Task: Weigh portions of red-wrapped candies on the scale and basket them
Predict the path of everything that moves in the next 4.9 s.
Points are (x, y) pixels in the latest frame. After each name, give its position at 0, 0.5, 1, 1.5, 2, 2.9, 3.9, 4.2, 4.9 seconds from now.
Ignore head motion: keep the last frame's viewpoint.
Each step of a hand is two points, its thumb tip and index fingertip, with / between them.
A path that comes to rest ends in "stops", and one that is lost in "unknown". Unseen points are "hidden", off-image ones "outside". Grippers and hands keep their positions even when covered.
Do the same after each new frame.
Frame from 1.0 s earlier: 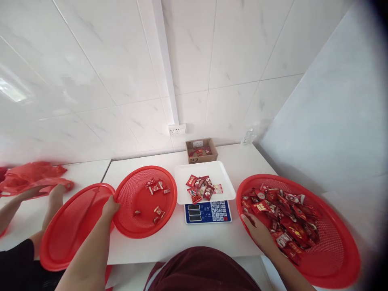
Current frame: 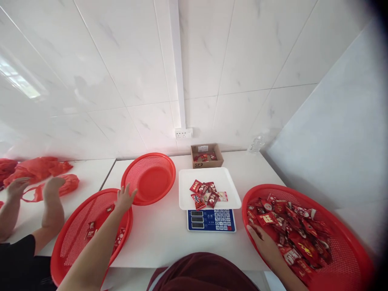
red candy packet with white characters: (198, 201) (198, 201) (198, 201) (199, 201) (205, 204) (211, 229) (209, 234) (210, 230) (198, 222)
left hand: (135, 191)/(129, 183) (127, 210)/(134, 192) (156, 206)/(160, 201) (200, 201)/(197, 192) (215, 209)/(208, 199) (209, 215)/(209, 222) (206, 222)/(205, 236) (207, 220)/(208, 232) (197, 213)/(201, 218)
right hand: (249, 226)/(247, 226) (249, 226)/(247, 226) (248, 226)/(246, 225) (248, 226)/(246, 225) (234, 224)/(233, 217) (212, 223)/(215, 238) (212, 226)/(214, 243) (213, 224)/(215, 242) (211, 204)/(207, 195)

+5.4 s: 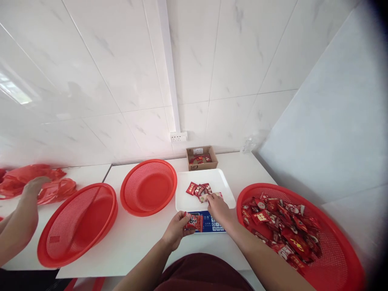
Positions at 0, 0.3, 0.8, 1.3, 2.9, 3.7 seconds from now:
red candy packet with white characters: (195, 223) (194, 221) (201, 230) (205, 226) (214, 220) hidden
small dark red and white candy: (209, 199) (218, 197) (203, 219) (197, 217) (156, 179) (156, 179)
left hand: (191, 213)/(189, 218) (192, 214)/(189, 209) (196, 215)/(204, 219) (199, 218)/(203, 220) (171, 191)/(173, 190) (193, 192)/(200, 187)
right hand: (212, 204)/(206, 201) (220, 200)/(216, 194) (205, 220)/(202, 209) (205, 229)/(201, 220) (220, 224)/(218, 221) unknown

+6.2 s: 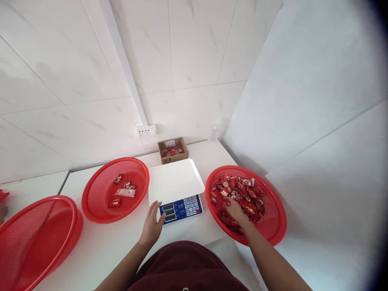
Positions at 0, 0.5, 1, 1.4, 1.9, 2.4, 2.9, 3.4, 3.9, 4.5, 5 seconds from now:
red candy packet with gold label: (225, 192) (225, 192) (223, 194) (222, 195) (152, 198) (152, 198) (156, 194) (165, 192) stops
small dark red candy: hidden hidden hidden hidden (188, 191) (177, 194) stops
bright red candy packet: hidden hidden hidden hidden (189, 184) (187, 190) (177, 184) stops
handful of red and white candies: hidden hidden hidden hidden hidden hidden hidden hidden hidden (222, 200) (221, 189)
left hand: (163, 213)/(162, 204) (165, 215)/(167, 209) (165, 217)/(167, 212) (165, 220)/(169, 216) (152, 222)/(155, 211) (138, 210)/(137, 201) (161, 204)/(157, 192) (174, 211)/(171, 197) (163, 219)/(161, 208) stops
right hand: (225, 204)/(221, 199) (211, 199)/(211, 191) unknown

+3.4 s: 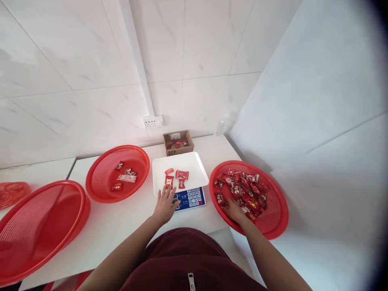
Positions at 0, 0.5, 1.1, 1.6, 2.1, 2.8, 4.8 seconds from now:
handful of red and white candies: hidden hidden (224, 193) (224, 183) (188, 171) (192, 176) (183, 180)
left hand: (178, 200)/(175, 187) (167, 208)/(165, 197) (165, 209)/(164, 198) (167, 210)/(165, 199) (164, 212)/(163, 201) (165, 211)/(164, 201) (102, 201)/(84, 193)

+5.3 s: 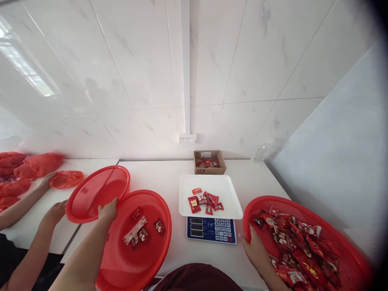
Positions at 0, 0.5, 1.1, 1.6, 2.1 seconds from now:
red plastic basket: (98, 194) (141, 173) (149, 176) (151, 187) (151, 187)
red plastic basket: (133, 240) (78, 234) stops
red candy packet with gold label: (194, 204) (194, 204) (194, 204) (194, 203) (170, 187)
left hand: (114, 208)/(118, 199) (124, 198)/(132, 184) (140, 201)/(144, 200) (199, 210)/(199, 195) (177, 191)/(179, 184)

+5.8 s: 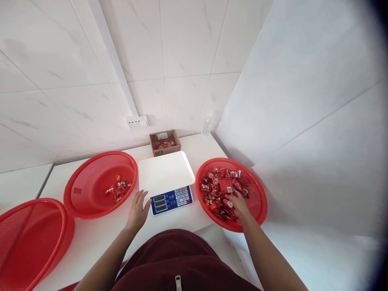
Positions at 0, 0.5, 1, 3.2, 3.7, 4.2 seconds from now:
left hand: (150, 200)/(148, 193) (151, 200)/(149, 193) (153, 201)/(152, 193) (143, 206)/(143, 199) stops
right hand: (225, 195)/(229, 188) (211, 204)/(225, 191) (221, 200)/(222, 194) (215, 201)/(216, 196) unknown

